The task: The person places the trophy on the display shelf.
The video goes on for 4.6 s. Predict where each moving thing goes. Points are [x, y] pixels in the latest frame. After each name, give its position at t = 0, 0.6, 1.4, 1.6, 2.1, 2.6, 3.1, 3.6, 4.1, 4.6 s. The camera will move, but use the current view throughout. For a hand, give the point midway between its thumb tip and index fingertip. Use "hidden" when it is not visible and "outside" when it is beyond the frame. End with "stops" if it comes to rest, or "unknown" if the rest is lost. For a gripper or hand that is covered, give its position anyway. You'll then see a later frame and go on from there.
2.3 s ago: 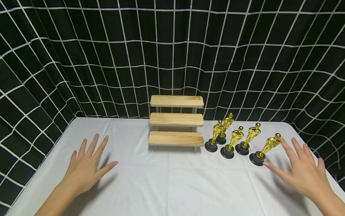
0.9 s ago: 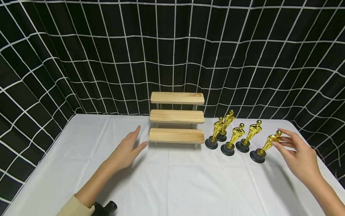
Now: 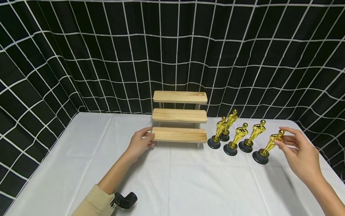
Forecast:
gold trophy with black base: [268, 148] [270, 145] [255, 143] [251, 142] [237, 137] [223, 129] [214, 120] [206, 114] [199, 104] [190, 94]
right hand: [276, 132] [280, 128] [265, 126] [260, 125] [247, 120] [235, 112] [224, 104] [216, 97] [208, 89] [199, 80]

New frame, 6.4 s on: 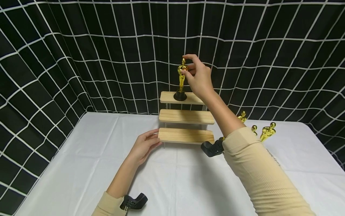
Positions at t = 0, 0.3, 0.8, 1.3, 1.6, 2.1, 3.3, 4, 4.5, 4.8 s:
right hand: [189, 68] [188, 67] [191, 70] [196, 77] [200, 83] [210, 94] [233, 111] [250, 116] [254, 119] [256, 121]

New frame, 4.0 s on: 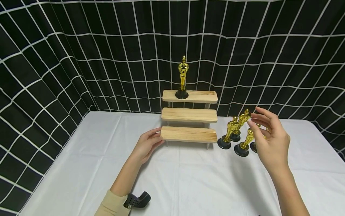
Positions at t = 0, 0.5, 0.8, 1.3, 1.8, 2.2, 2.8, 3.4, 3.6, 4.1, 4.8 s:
gold trophy with black base: [248, 140] [248, 140] [248, 140] [248, 140] [248, 140] [248, 140] [247, 141] [243, 140] [243, 140] [237, 138] [228, 130]
right hand: [253, 114] [258, 117] [259, 119] [257, 123] [255, 125] [255, 126] [254, 126] [251, 126] [250, 126] [245, 125] [238, 115]

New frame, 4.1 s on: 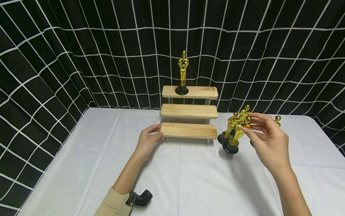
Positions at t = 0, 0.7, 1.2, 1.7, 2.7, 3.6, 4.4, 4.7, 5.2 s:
gold trophy with black base: [238, 135] [229, 126] [225, 118] [222, 110] [217, 92] [212, 77] [207, 73] stops
right hand: [246, 121] [238, 111] [235, 103] [231, 94] [225, 77] [219, 62] [214, 59] stops

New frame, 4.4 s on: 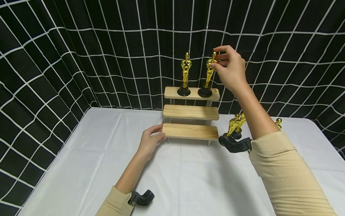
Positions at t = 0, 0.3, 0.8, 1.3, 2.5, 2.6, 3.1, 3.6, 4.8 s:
right hand: [216, 61] [216, 62] [215, 62] [220, 66] [234, 85] [234, 88] [236, 98] [238, 108] [237, 118]

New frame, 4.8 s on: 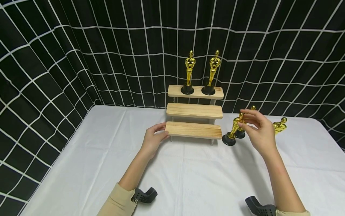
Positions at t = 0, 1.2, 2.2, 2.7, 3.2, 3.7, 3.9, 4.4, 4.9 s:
gold trophy with black base: [234, 129] [237, 124] [237, 115] [231, 109] [225, 104] [216, 98] [212, 98] [204, 95] [198, 93]
right hand: [241, 117] [244, 110] [245, 100] [240, 94] [233, 88] [225, 84] [221, 83] [212, 81] [206, 80]

